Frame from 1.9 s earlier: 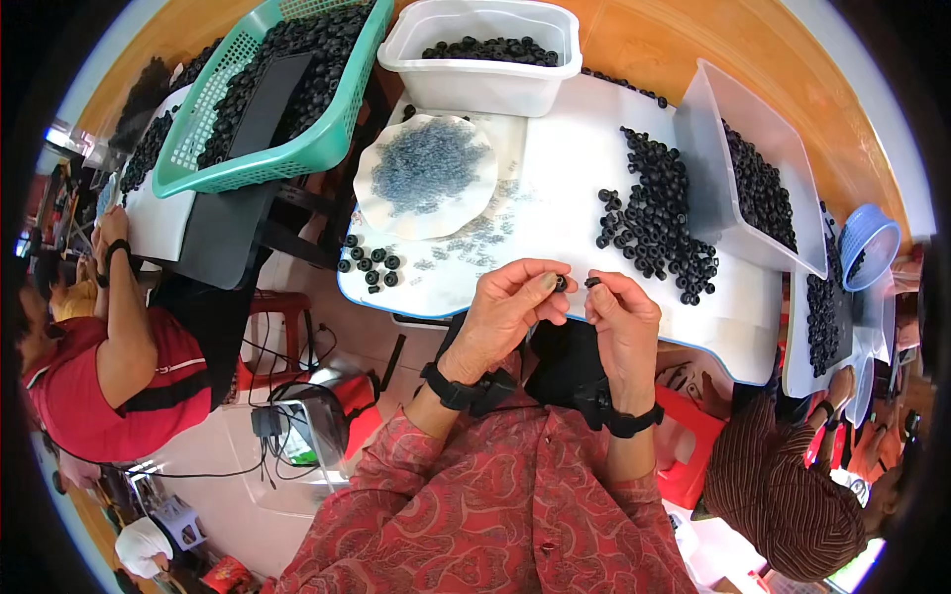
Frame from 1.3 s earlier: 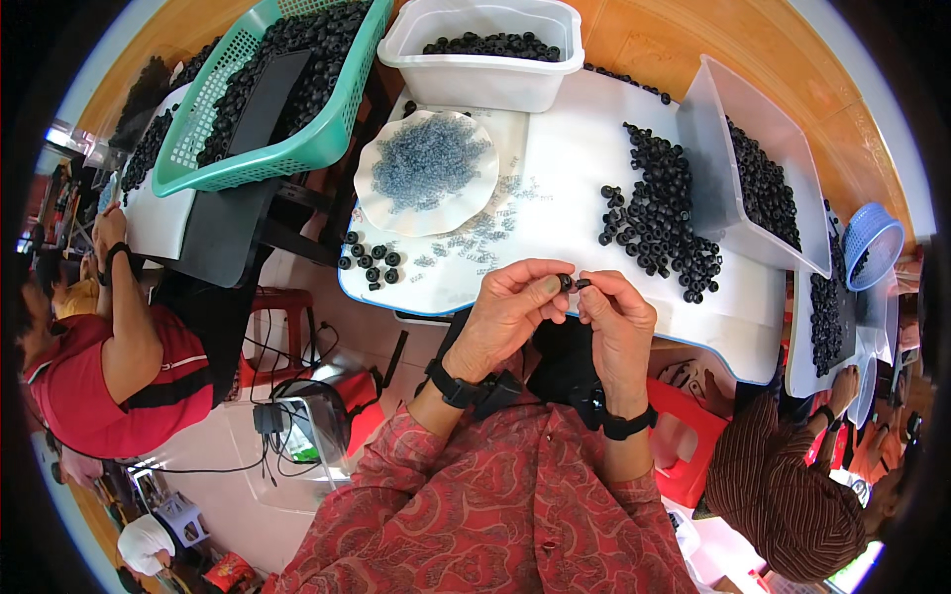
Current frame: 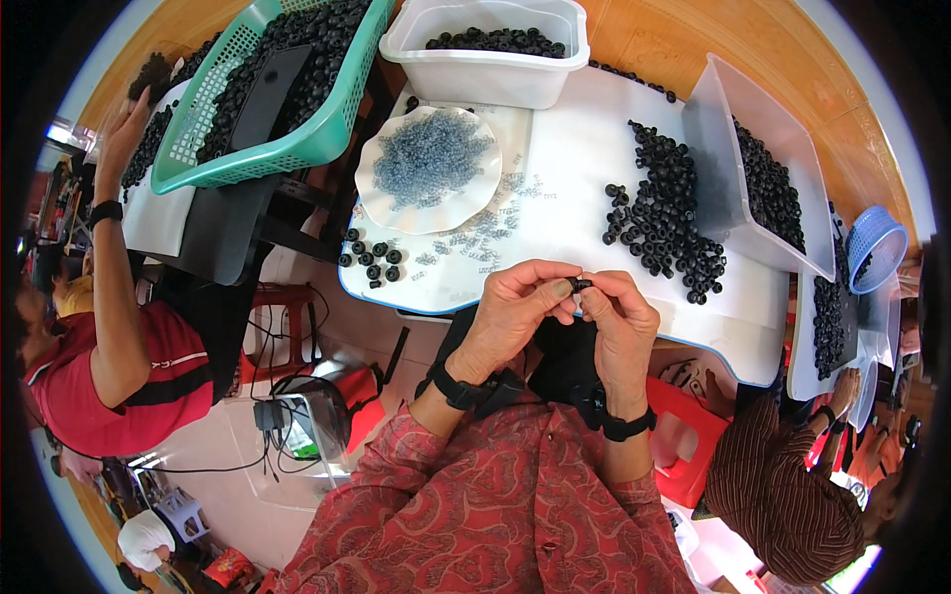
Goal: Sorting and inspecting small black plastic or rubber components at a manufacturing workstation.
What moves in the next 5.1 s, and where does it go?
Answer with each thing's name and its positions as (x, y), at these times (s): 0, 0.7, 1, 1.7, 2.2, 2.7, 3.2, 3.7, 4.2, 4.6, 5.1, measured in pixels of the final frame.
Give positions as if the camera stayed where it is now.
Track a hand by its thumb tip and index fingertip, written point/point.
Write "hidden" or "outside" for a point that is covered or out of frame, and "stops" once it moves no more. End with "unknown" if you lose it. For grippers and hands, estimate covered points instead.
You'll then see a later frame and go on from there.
black round plastic cap: (572, 285) (571, 284) (570, 286) (565, 298) (564, 278) hidden hidden hidden hidden hidden (569, 256)
small black plastic insert: (584, 284) (580, 286) (579, 287) (572, 298) hidden hidden hidden hidden hidden hidden (570, 258)
left hand: (560, 283)/(575, 268) (559, 284)/(574, 269) (559, 286)/(572, 272) (552, 292)/(562, 284) (553, 274)/(561, 270) (558, 245)/(561, 246) (558, 255)/(563, 250) (573, 274)/(571, 245) (570, 280)/(572, 255) (558, 243)/(563, 236) (559, 248)/(568, 244)
right hand: (584, 292)/(584, 279) (581, 294)/(583, 280) (580, 295)/(583, 280) (574, 304)/(577, 294) (566, 290)/(567, 281) (569, 260)/(566, 250) (578, 268)/(571, 253) (547, 264)/(557, 227) (546, 270)/(557, 219) (588, 262)/(598, 241) (577, 266)/(579, 255)

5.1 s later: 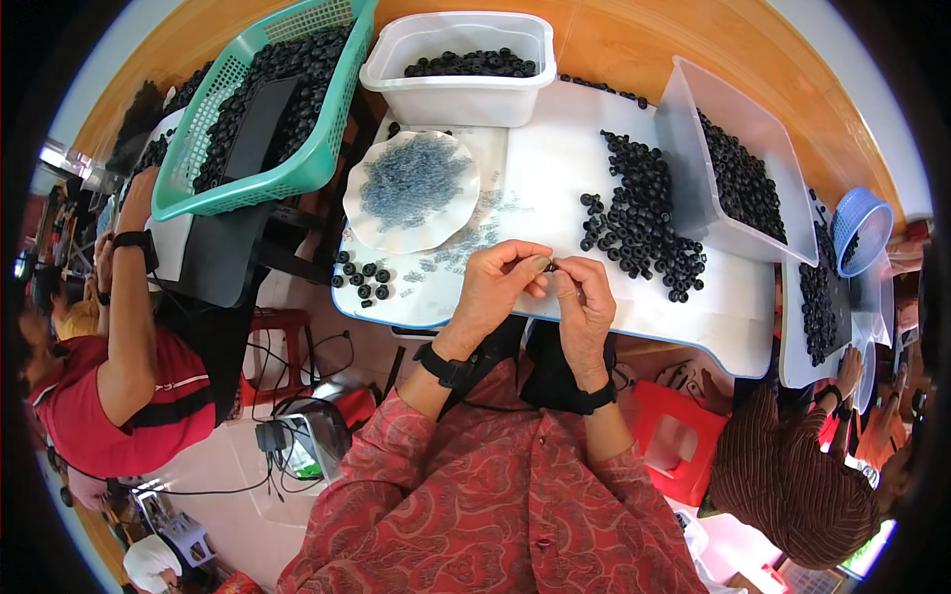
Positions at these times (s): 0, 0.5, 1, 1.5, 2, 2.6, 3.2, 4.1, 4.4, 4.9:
black round plastic cap: (585, 199) (585, 199) (585, 199) (585, 199) (585, 199) (585, 199) (585, 199) (566, 214) (564, 218) (573, 238)
left hand: (540, 259)/(549, 254) (538, 263)/(548, 254) (539, 271)/(548, 262) (540, 276)/(549, 268) (555, 287)/(557, 264) (552, 273)/(552, 263) (511, 48)/(505, 48) (557, 224)/(572, 208) (558, 229)/(562, 214) (569, 251)/(577, 232)
right hand: (559, 274)/(559, 264) (561, 276)/(562, 267) (557, 281)/(560, 276) (553, 284)/(557, 280) (563, 276)/(561, 277) (566, 277)/(567, 281) (577, 289)/(583, 290) stops

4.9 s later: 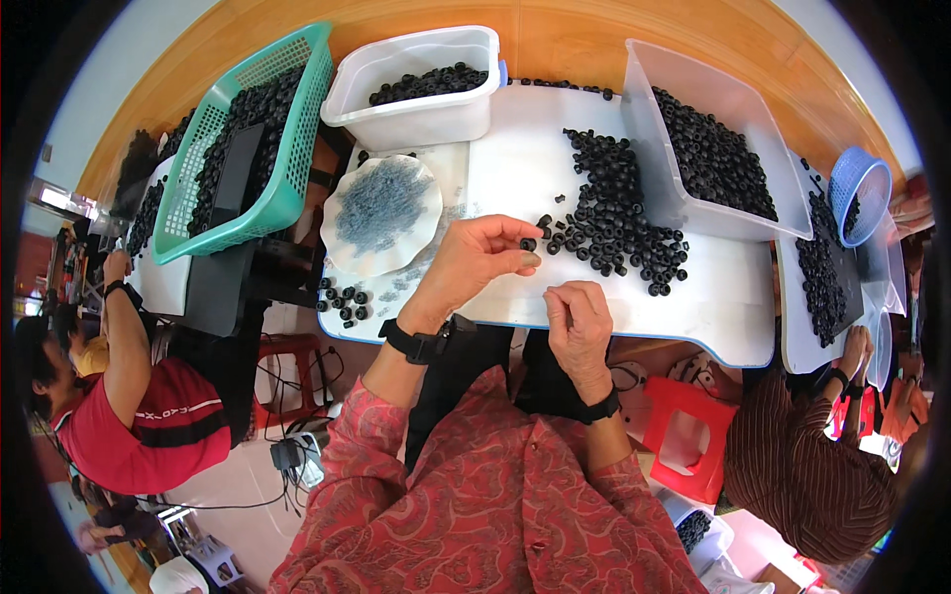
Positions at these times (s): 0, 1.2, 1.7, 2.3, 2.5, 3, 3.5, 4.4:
black round plastic cap: (528, 244) (504, 276) (481, 285) (471, 285) (474, 284) (490, 292) (501, 298) (502, 300)
tiny translucent spring: hidden (567, 255) (507, 240) (505, 256) (498, 293) (499, 299) hidden hidden
left hand: (530, 257)/(538, 236) (495, 274)/(512, 265) (472, 283)/(487, 274) (464, 283)/(478, 272) (466, 281)/(482, 270) (481, 287)/(496, 276) (493, 290)/(506, 281) (495, 295)/(509, 286)
right hand: (551, 296)/(556, 295) (574, 262)/(573, 252) (517, 250)/(515, 241) (516, 256)/(519, 255) (507, 286)/(511, 283) (507, 294)/(514, 292) (512, 289)/(521, 290) (513, 293)/(520, 297)

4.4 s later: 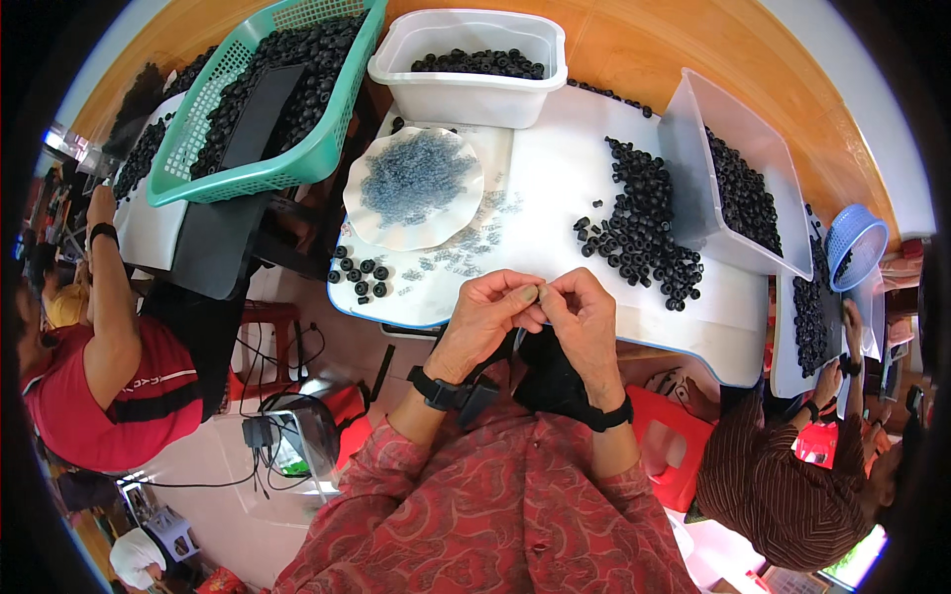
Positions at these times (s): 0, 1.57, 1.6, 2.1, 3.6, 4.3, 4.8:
black round plastic cap: (536, 294) (532, 290) (533, 290) (535, 300) (557, 290) stops
small black plastic insert: hidden hidden hidden (605, 242) (577, 290) (567, 293) (565, 294)
left hand: (527, 289)/(541, 281) (518, 282)/(538, 275) (518, 282)/(539, 275) (516, 289)/(540, 281) (548, 299)/(559, 273) (534, 294)/(552, 276) (535, 295)/(552, 279)
right hand: (545, 289)/(550, 294) (608, 230)/(603, 226) (607, 230)/(604, 226) (605, 244)/(606, 235) (581, 299)/(578, 278) (569, 301)/(567, 286) (566, 303)/(566, 288)

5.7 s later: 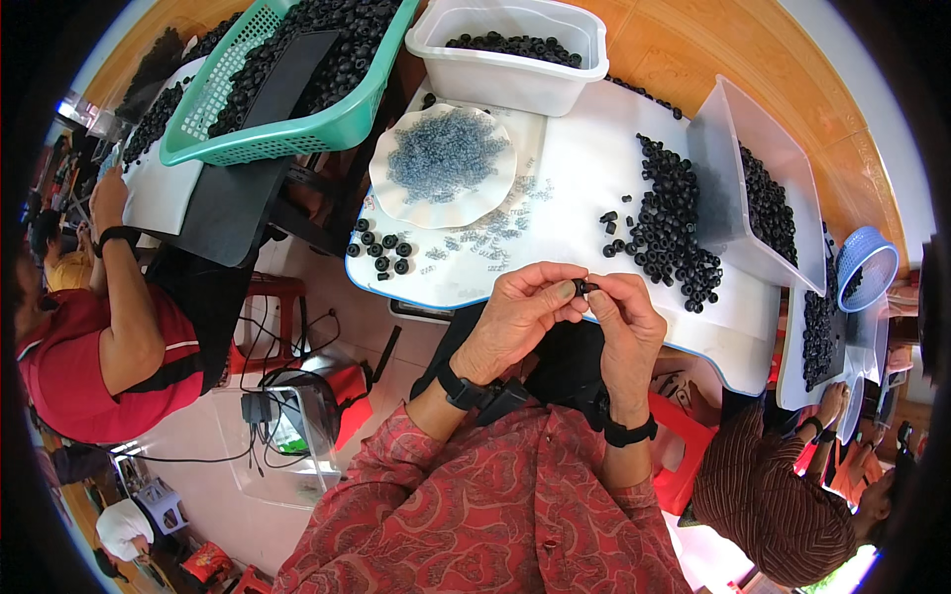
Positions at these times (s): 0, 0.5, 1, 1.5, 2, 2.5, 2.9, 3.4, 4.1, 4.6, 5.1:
left hand: (564, 285)/(580, 269) (564, 287)/(579, 271) (564, 288)/(574, 275) (558, 287)/(567, 276) (554, 271)/(561, 266) (556, 253)/(558, 249) (555, 255)/(558, 252) (565, 270)/(566, 257) stops
right hand: (592, 295)/(592, 279) (590, 297)/(592, 281) (587, 296)/(592, 283) (579, 299)/(584, 282) (570, 284)/(569, 270) (564, 261)/(565, 255) (574, 268)/(568, 258) (554, 267)/(562, 238) (532, 271)/(535, 240) (536, 275)/(540, 245) (540, 272)/(544, 243)

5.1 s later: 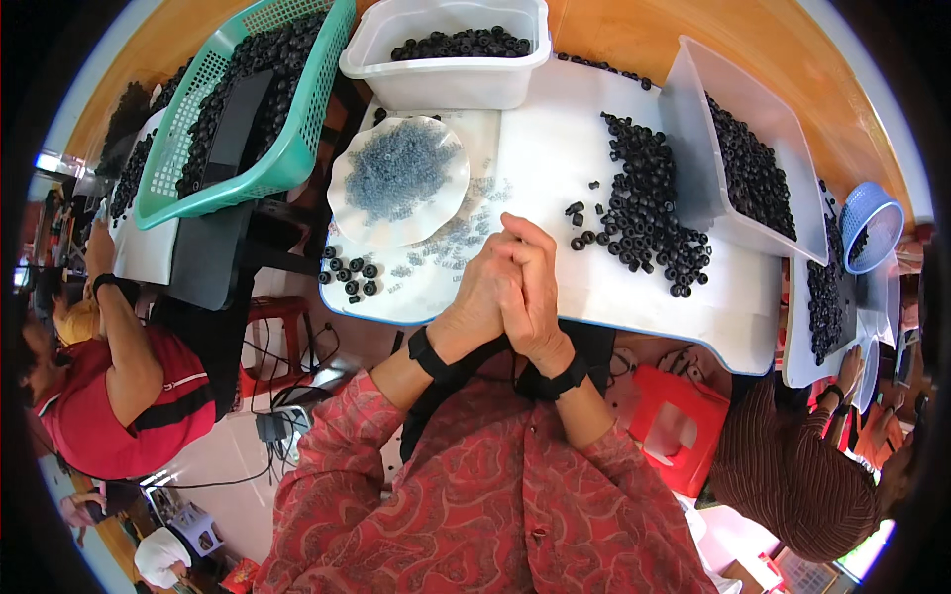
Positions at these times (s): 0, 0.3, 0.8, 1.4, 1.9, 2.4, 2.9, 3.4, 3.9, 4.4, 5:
left hand: (537, 276)/(538, 255) (526, 265)/(532, 250) (526, 267)/(532, 251) (522, 261)/(531, 249) (521, 260)/(529, 250) (526, 262)/(532, 256) (534, 279)/(538, 249) (531, 287)/(535, 264) (522, 262)/(534, 250) stops
right hand: (503, 278)/(504, 248) (553, 268)/(556, 254) (552, 263)/(555, 253) (548, 266)/(550, 252) (544, 274)/(545, 236) (547, 278)/(551, 242) (493, 271)/(496, 229) (516, 270)/(500, 238) (547, 269)/(545, 244) (541, 271)/(535, 257) (540, 266)/(537, 257)

